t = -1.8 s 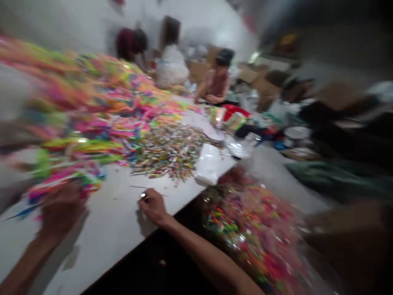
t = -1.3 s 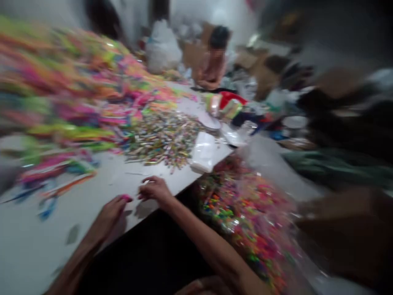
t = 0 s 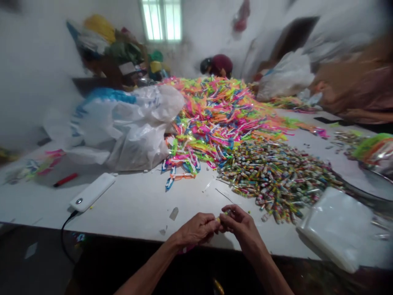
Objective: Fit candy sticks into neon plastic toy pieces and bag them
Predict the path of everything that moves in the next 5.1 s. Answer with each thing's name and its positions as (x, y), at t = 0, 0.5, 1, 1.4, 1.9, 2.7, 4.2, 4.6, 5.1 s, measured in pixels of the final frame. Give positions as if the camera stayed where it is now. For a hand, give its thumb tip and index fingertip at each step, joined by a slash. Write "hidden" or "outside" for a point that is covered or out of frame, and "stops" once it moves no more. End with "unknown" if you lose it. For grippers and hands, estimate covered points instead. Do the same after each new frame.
pink plastic toy glasses: (192, 243) (171, 193) stops
orange plastic toy glasses: (182, 177) (182, 177) (196, 185) (201, 219) (209, 242) (208, 252) (158, 211) stops
blue plastic toy glasses: (170, 180) (170, 180) (170, 180) (170, 180) (170, 180) (170, 180) (198, 224) (195, 235) (191, 242)
wrapped candy stick: (222, 217) (202, 218) (185, 219) (185, 219) (185, 219) (185, 219) hidden hidden hidden
wrapped candy stick: hidden hidden hidden (233, 196) (230, 207) (226, 222) (177, 208) stops
wrapped candy stick: hidden hidden hidden hidden hidden hidden (223, 203) (218, 214) (217, 224)
left hand: (219, 222)/(220, 234) (187, 184)/(189, 180) (193, 186)/(196, 185) (208, 212)/(207, 215) (221, 220)/(220, 225) (221, 229)/(221, 236) (213, 212)/(213, 214) (216, 226)/(216, 231) (219, 230)/(215, 240)
right hand: (220, 214)/(222, 212) (236, 189)/(234, 187) (233, 197)/(225, 189) (237, 196)/(235, 196) (231, 207)/(228, 202) (226, 206)/(229, 212) (226, 202)/(224, 207) (220, 211)/(219, 214) (222, 226)/(217, 222)

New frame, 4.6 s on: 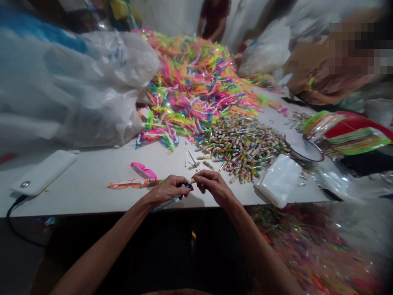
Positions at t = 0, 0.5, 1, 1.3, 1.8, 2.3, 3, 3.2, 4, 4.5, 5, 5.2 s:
blue plastic toy glasses: (170, 199) (165, 205) (151, 192) (143, 184) (133, 174) stops
pink plastic toy glasses: hidden hidden hidden hidden hidden (165, 141) (173, 193) (171, 195) (175, 188) (133, 161) stops
orange plastic toy glasses: hidden hidden hidden hidden hidden hidden (173, 150) (173, 150) (173, 150) (177, 148) (189, 155) (191, 167)
wrapped candy stick: (194, 180) (193, 189) (187, 191) (178, 186) (158, 172) (158, 172) (158, 172) (158, 172) (158, 172) hidden hidden hidden
wrapped candy stick: hidden hidden hidden hidden hidden (200, 168) (196, 172) (196, 173) (192, 179) (163, 181) (130, 185) (130, 185)
left hand: (191, 190)/(191, 194) (193, 192)/(189, 201) (187, 193)/(183, 202) (178, 186)/(173, 194) (161, 135)/(163, 133) (174, 139)/(167, 141) (197, 180)/(193, 185) (198, 181)/(194, 186) (189, 181)/(185, 191) (172, 152)/(170, 152) (191, 158)/(194, 153) (195, 168)/(193, 171)
right hand: (195, 177)/(194, 180) (196, 189)/(192, 187) (189, 191)/(186, 191) (179, 185)/(175, 185) (198, 164)/(195, 165) (198, 169)/(199, 169) (198, 169)/(200, 163) (198, 168)/(203, 165) (187, 173)/(195, 175) (210, 164)/(208, 163) (206, 159)/(205, 160) (203, 163)/(200, 166)

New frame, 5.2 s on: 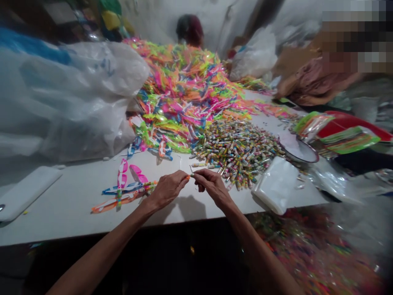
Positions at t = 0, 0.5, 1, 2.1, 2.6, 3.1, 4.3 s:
orange plastic toy glasses: (183, 179) (183, 189) (174, 192) hidden (194, 230) (180, 223) (140, 154)
wrapped candy stick: (194, 175) (193, 185) (185, 188) (192, 177) (201, 198) (194, 200) hidden
left hand: (188, 179)/(187, 181) (188, 189)/(185, 189) (182, 192)/(180, 193) unknown
right hand: (196, 174)/(193, 177) (195, 183)/(192, 188) (184, 190)/(179, 192) (196, 178)/(195, 181) (204, 195)/(201, 199) (199, 202)/(194, 199) (194, 154)/(190, 154)

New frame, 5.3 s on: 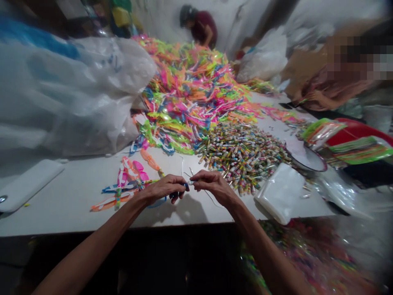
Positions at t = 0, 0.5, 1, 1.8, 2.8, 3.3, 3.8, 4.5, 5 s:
blue plastic toy glasses: (169, 195) (165, 198) (130, 160) stops
blue plastic toy glasses: hidden hidden (168, 149) (173, 181) (168, 201) (148, 176) (149, 167) stops
green plastic toy glasses: hidden hidden hidden hidden (182, 149) (182, 149) (179, 149) (189, 180) (187, 183)
wrapped candy stick: (192, 183) (186, 188) (172, 179) (153, 166) (153, 166) hidden hidden hidden hidden
wrapped candy stick: hidden hidden hidden (199, 157) (188, 187) (162, 192) (162, 192) hidden hidden
wrapped candy stick: hidden hidden hidden hidden hidden hidden (207, 162) (198, 176) (196, 180)
left hand: (186, 190)/(188, 193) (186, 188)/(183, 198) (163, 150)/(169, 149) (176, 167)/(179, 168) (188, 189)/(184, 199) (165, 163)/(166, 160) (190, 152)/(195, 155) (195, 181)/(194, 179) (192, 183)/(193, 180)
right hand: (195, 184)/(192, 181) (189, 191)/(185, 188) (206, 161)/(201, 159) (198, 163)/(198, 163) (191, 187)/(188, 190) (193, 161)/(194, 158) (204, 165)/(203, 164) (202, 175)/(202, 174) (200, 180)/(198, 180)

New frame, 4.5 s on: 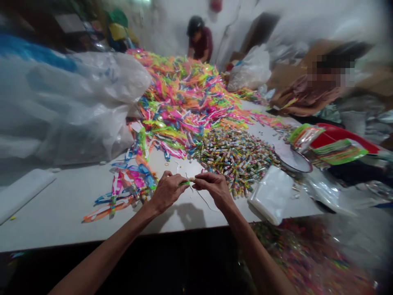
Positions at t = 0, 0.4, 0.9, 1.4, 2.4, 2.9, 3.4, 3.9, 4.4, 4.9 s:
green plastic toy glasses: (182, 184) (181, 187) (155, 183) (146, 179) (146, 179) (146, 179) hidden hidden hidden hidden
pink plastic toy glasses: (174, 152) (174, 152) (174, 152) (176, 162) (179, 193) (164, 195) (143, 186) stops
blue plastic toy glasses: (166, 154) (166, 154) (166, 154) (166, 154) (166, 154) (166, 154) (167, 155) (177, 155) (173, 203) (170, 204)
wrapped candy stick: (192, 180) (190, 184) (174, 190) (164, 193) (164, 193) (164, 193) (164, 193) (164, 193) hidden hidden
wrapped candy stick: hidden hidden hidden (200, 168) (191, 188) (178, 195) (162, 206) stops
wrapped candy stick: hidden hidden hidden hidden hidden hidden hidden (195, 170) (193, 182) (191, 189)
left hand: (189, 185)/(188, 184) (187, 188)/(187, 185) (163, 189)/(164, 190) unknown
right hand: (196, 179)/(196, 178) (194, 183)/(192, 184) (191, 181)/(190, 182) (199, 171)/(196, 173) (193, 188)/(188, 188) (181, 190)/(177, 190) (195, 154)/(191, 154) (195, 162)/(195, 166) (197, 182)/(194, 182) (195, 188)/(190, 187)

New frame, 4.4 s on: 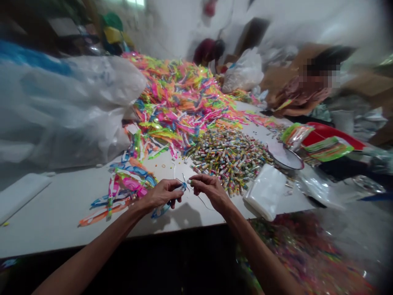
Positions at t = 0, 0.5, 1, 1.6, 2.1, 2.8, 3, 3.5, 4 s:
blue plastic toy glasses: (169, 202) (166, 203) (148, 210) (143, 168) (143, 168) hidden hidden hidden hidden
green plastic toy glasses: hidden hidden hidden hidden hidden (170, 150) (173, 150) (176, 205) (176, 201)
wrapped candy stick: (190, 182) (188, 189) (182, 195) (161, 195) (161, 195) hidden hidden hidden hidden
wrapped candy stick: hidden hidden hidden hidden hidden (208, 170) (210, 172) (198, 183) (194, 185)
left hand: (185, 193)/(186, 193) (184, 198)/(184, 199) (181, 197)/(181, 207) (147, 147)/(136, 149) unknown
right hand: (193, 182)/(190, 181) (190, 187)/(186, 186) (179, 196)/(175, 197) (209, 179)/(212, 177) (208, 180)/(207, 179) (210, 173)/(207, 175) (207, 169)/(208, 167) (198, 179)/(200, 175) (196, 178)/(199, 179)

